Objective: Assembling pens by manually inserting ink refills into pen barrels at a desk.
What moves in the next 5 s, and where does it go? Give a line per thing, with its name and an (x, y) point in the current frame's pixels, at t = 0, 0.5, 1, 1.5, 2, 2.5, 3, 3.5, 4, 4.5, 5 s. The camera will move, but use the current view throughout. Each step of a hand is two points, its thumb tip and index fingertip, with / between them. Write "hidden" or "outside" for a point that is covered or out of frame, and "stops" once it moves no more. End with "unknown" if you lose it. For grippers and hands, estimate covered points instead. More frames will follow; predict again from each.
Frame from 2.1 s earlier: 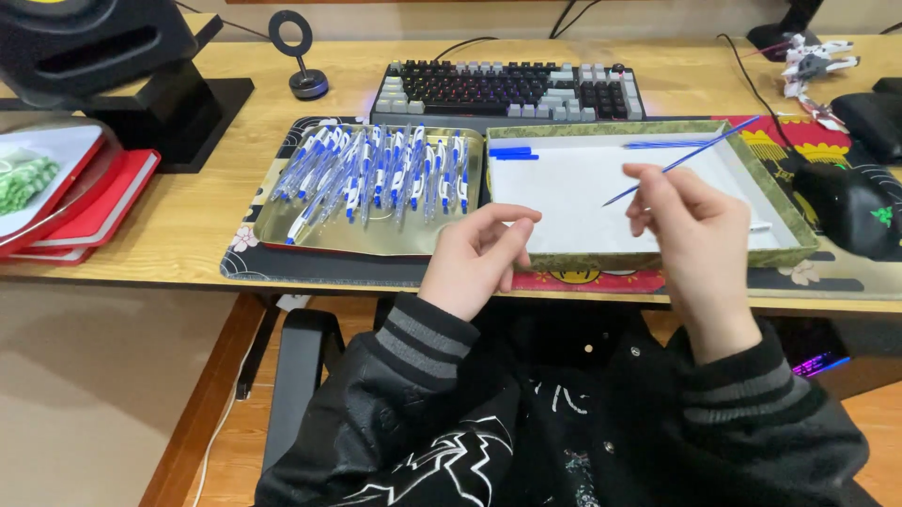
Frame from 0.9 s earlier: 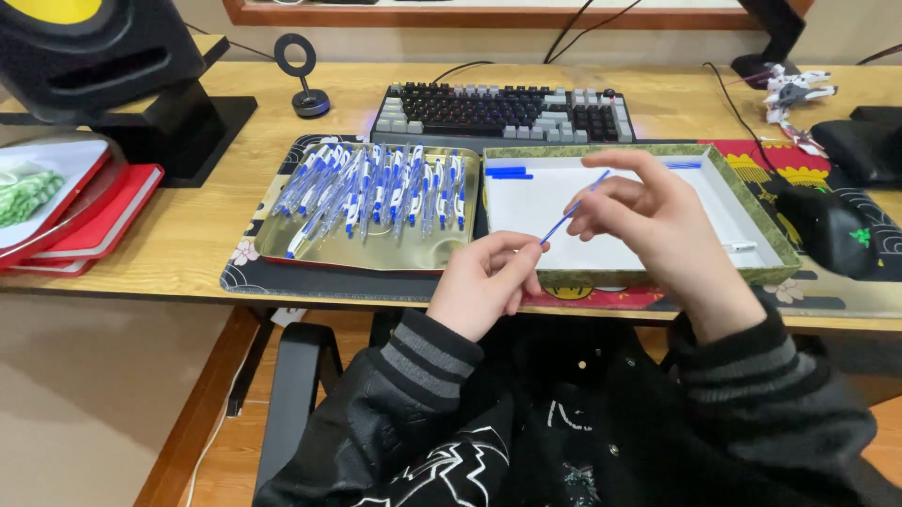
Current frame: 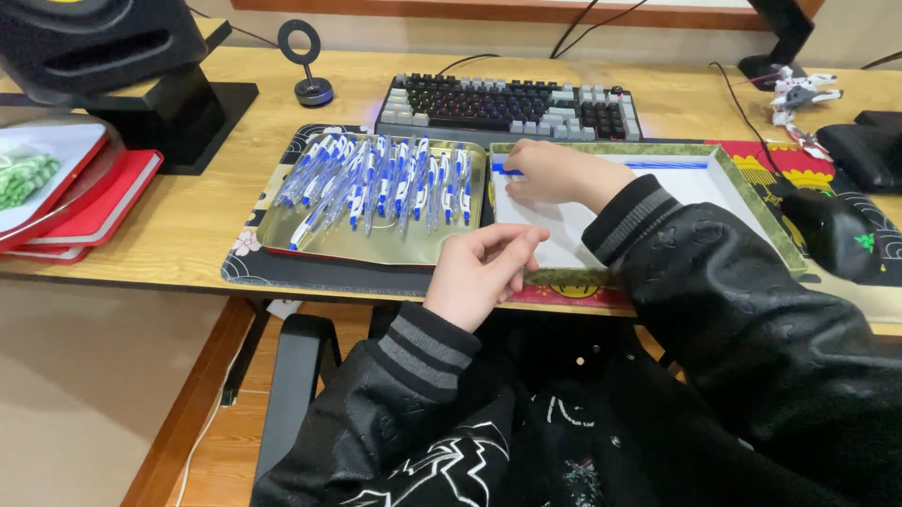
clear pen barrel with white clip: hidden hidden hidden hidden hidden hidden (472, 281) (473, 284) (473, 284) (472, 284) (452, 274)
blue pen plunger: (513, 173) (531, 178) (568, 187) (563, 200) (540, 208) (531, 221) hidden hidden hidden hidden hidden
left hand: (533, 234)/(542, 236) (536, 236)/(545, 237) (518, 224)/(526, 217) (527, 226)/(535, 220) (519, 227)/(528, 221) (523, 226)/(528, 216) (462, 206)/(457, 254) (441, 189)/(453, 253) (455, 200)/(448, 255) (439, 192)/(448, 254) (430, 192)/(428, 244)
right hand: (508, 186)/(503, 172) (515, 186)/(518, 184) (538, 209)/(529, 200) (527, 229)/(521, 218) (537, 202)/(530, 183) (545, 207)/(532, 219) (803, 138)/(792, 154) (841, 165)/(841, 173) (846, 169)/(843, 184) stops

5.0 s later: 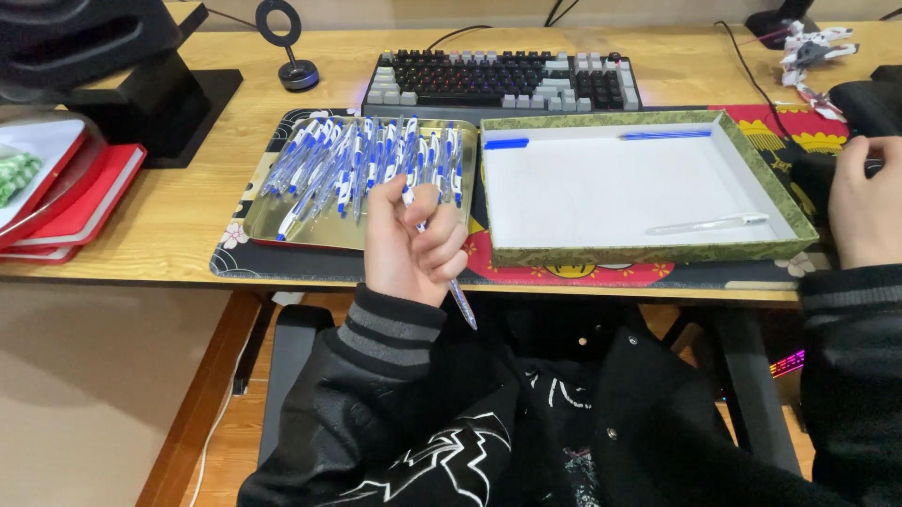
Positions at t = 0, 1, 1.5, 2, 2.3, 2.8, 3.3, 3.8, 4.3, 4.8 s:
clear pen barrel with white clip: (438, 259) (398, 241) (395, 242) (308, 137) (333, 140) (326, 162) hidden hidden hidden hidden
left hand: (411, 175)/(411, 230) (350, 160)/(364, 212) (333, 158)/(358, 209) (322, 107)/(324, 82) (340, 168)/(320, 121) (345, 169)/(348, 158) (408, 178)/(409, 161) (466, 211)/(476, 204) (493, 226)/(502, 220) (494, 228)/(503, 221)
right hand: (861, 137)/(857, 148) (857, 142)/(852, 153) (857, 147)/(849, 156) (854, 143)/(846, 156) (852, 143)/(847, 155) (847, 145)/(847, 155) (649, 199)/(641, 196) (673, 244)/(661, 249) (672, 244)/(669, 252) (684, 242)/(682, 252)

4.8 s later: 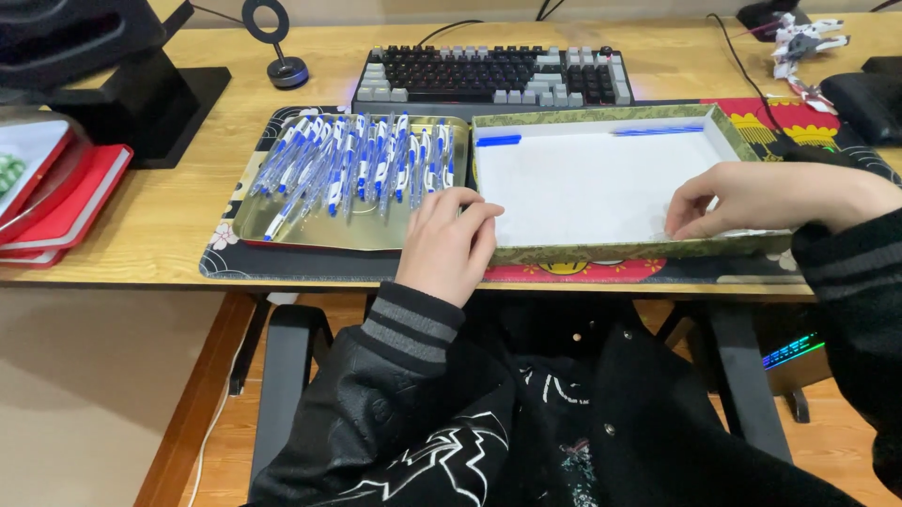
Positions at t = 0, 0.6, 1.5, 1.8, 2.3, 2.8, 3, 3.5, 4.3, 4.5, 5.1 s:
empty clear pen barrel: (709, 230) (549, 171) (506, 145) (516, 155) (506, 149) (479, 132) (468, 129) (520, 152) (697, 220) (715, 221) (703, 167)
left hand: (488, 223)/(497, 217) (506, 211)/(514, 198) (488, 206)/(490, 208) (496, 207)/(494, 210) (487, 206)/(486, 213) (471, 195)/(477, 204) (464, 195)/(471, 202) (502, 207)/(496, 205) (517, 235)/(515, 229) stops
right hand: (678, 235)/(677, 245) (578, 152)/(580, 148) (506, 245)/(498, 259) (534, 247)/(530, 260) (571, 240)/(633, 247) (492, 220)/(485, 211) (486, 200)/(483, 169) (506, 196)/(483, 176) (697, 229)/(710, 242) (716, 238)/(720, 248) (702, 183)/(686, 142)

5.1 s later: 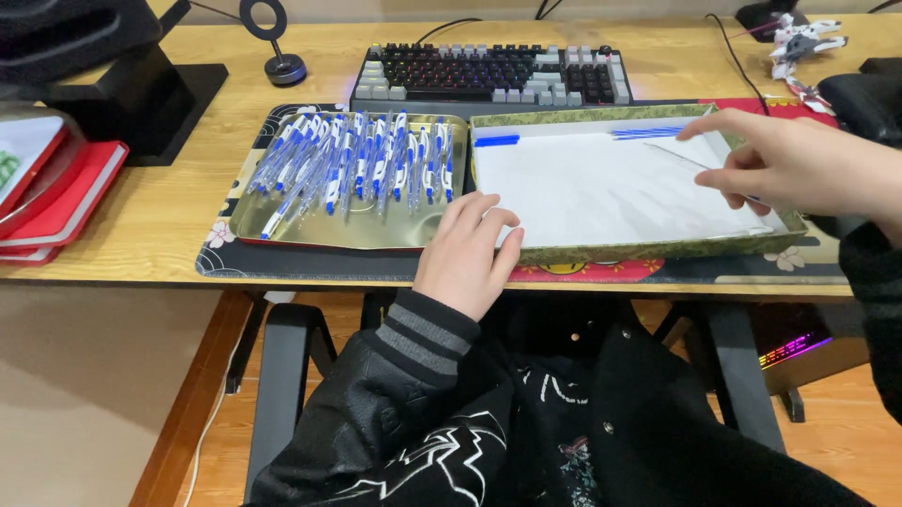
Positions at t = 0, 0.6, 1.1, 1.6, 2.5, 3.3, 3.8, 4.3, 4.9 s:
empty clear pen barrel: (702, 166) (703, 169) (686, 200) (701, 232) stops
clear pen with white clip: hidden hidden hidden hidden (304, 191) (433, 96) (509, 155) (510, 195) (517, 217)
blue ink refill: hidden hidden hidden hidden (653, 137) (651, 138) (655, 141) (646, 167) (635, 115)
left hand: (515, 232)/(512, 232) (507, 229)/(510, 229) (509, 233)/(509, 232) (375, 190)/(375, 189) (326, 201)/(325, 189) (408, 179)/(414, 150) (492, 212)/(501, 181) (522, 249)/(534, 187) (521, 216)/(546, 211)
right hand: (700, 182)/(685, 141) (693, 168)/(699, 169) (670, 203)/(665, 195) (683, 229)/(678, 237) (667, 171)/(662, 141) (662, 163)/(655, 136) (662, 148)/(654, 131) (660, 163)/(673, 179) (644, 128)/(647, 133)

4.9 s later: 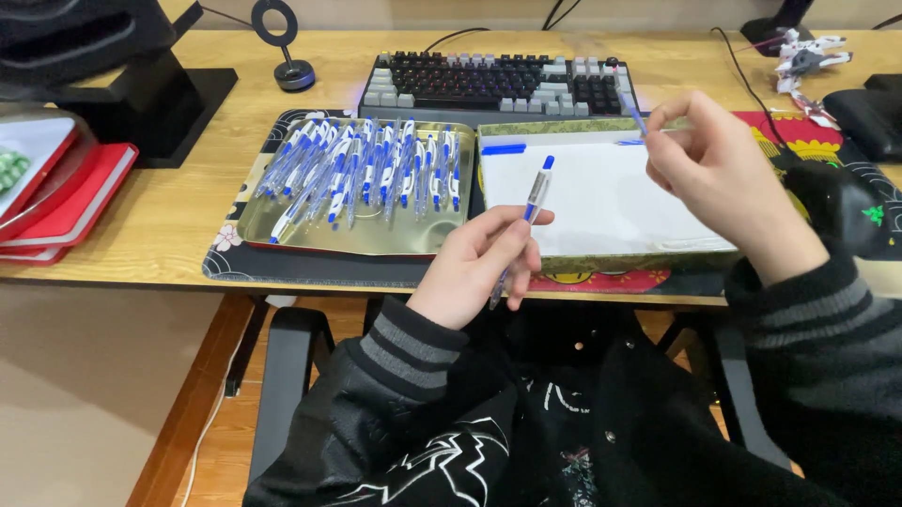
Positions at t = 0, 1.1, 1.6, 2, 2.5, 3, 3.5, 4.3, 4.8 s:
clear pen with white clip: (524, 225) (522, 223) (565, 255) (534, 227) (538, 239) (549, 248) (560, 260) (555, 280) (554, 280)
blue ink refill: (643, 127) (636, 222) (633, 240) (604, 246) (607, 243) (618, 228) (644, 199) (544, 127) (515, 132)
blue pen plunger: hidden hidden hidden hidden hidden hidden (576, 213) (512, 163) (496, 168)
left hand: (528, 225)/(553, 220) (538, 227)/(526, 214) (544, 229)/(554, 217) (516, 210)/(519, 198) (524, 221)/(534, 204) (553, 247)/(551, 220) (569, 263)/(567, 239) (555, 254)/(570, 250) (555, 257)/(568, 249)
right hand: (652, 140)/(654, 144) (603, 230)/(599, 236) (598, 233)/(576, 222) (575, 243)/(553, 233) (575, 237)/(556, 230) (594, 226)/(567, 229) (605, 215)/(574, 200) (529, 157)/(525, 161) (515, 160)/(514, 170)

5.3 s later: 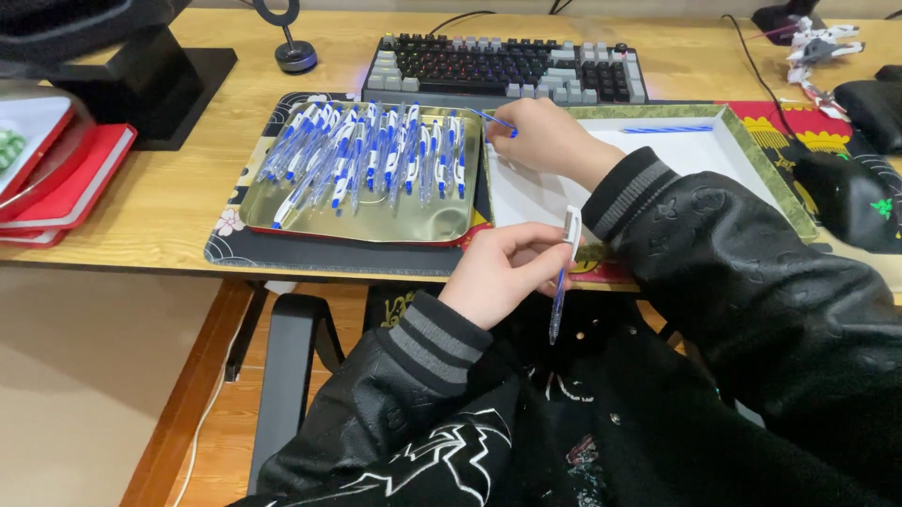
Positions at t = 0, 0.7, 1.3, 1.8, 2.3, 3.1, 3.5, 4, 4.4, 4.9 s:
clear pen with white clip: (564, 273) (563, 274) (496, 200) (536, 129) (740, 30) (696, 195) (705, 226) (711, 230) hidden hidden
blue ink refill: (499, 123) (495, 123) (545, 158) (592, 127) (649, 155) (706, 183) (728, 197) (700, 130) hidden hidden
blue ink refill with spring: hidden hidden hidden hidden (563, 158) (549, 149) (544, 146) (599, 180) (576, 158) (518, 129)
left hand: (567, 250)/(575, 241) (574, 257)/(572, 232) (457, 179)/(457, 160) (544, 219)/(556, 213) (549, 229)/(559, 220) (541, 224)/(550, 213) (538, 220)/(547, 210) (566, 246)/(577, 239) (549, 227)/(564, 225) (511, 202)/(525, 196)
right hand: (498, 144)/(494, 136) (496, 142)/(494, 137) (512, 175)/(494, 189) (540, 161)/(527, 168) outside/(810, 21) (701, 195)/(702, 200) (703, 214)/(722, 214) (642, 152)/(610, 134) (577, 160)/(562, 160) (496, 231)/(504, 226)

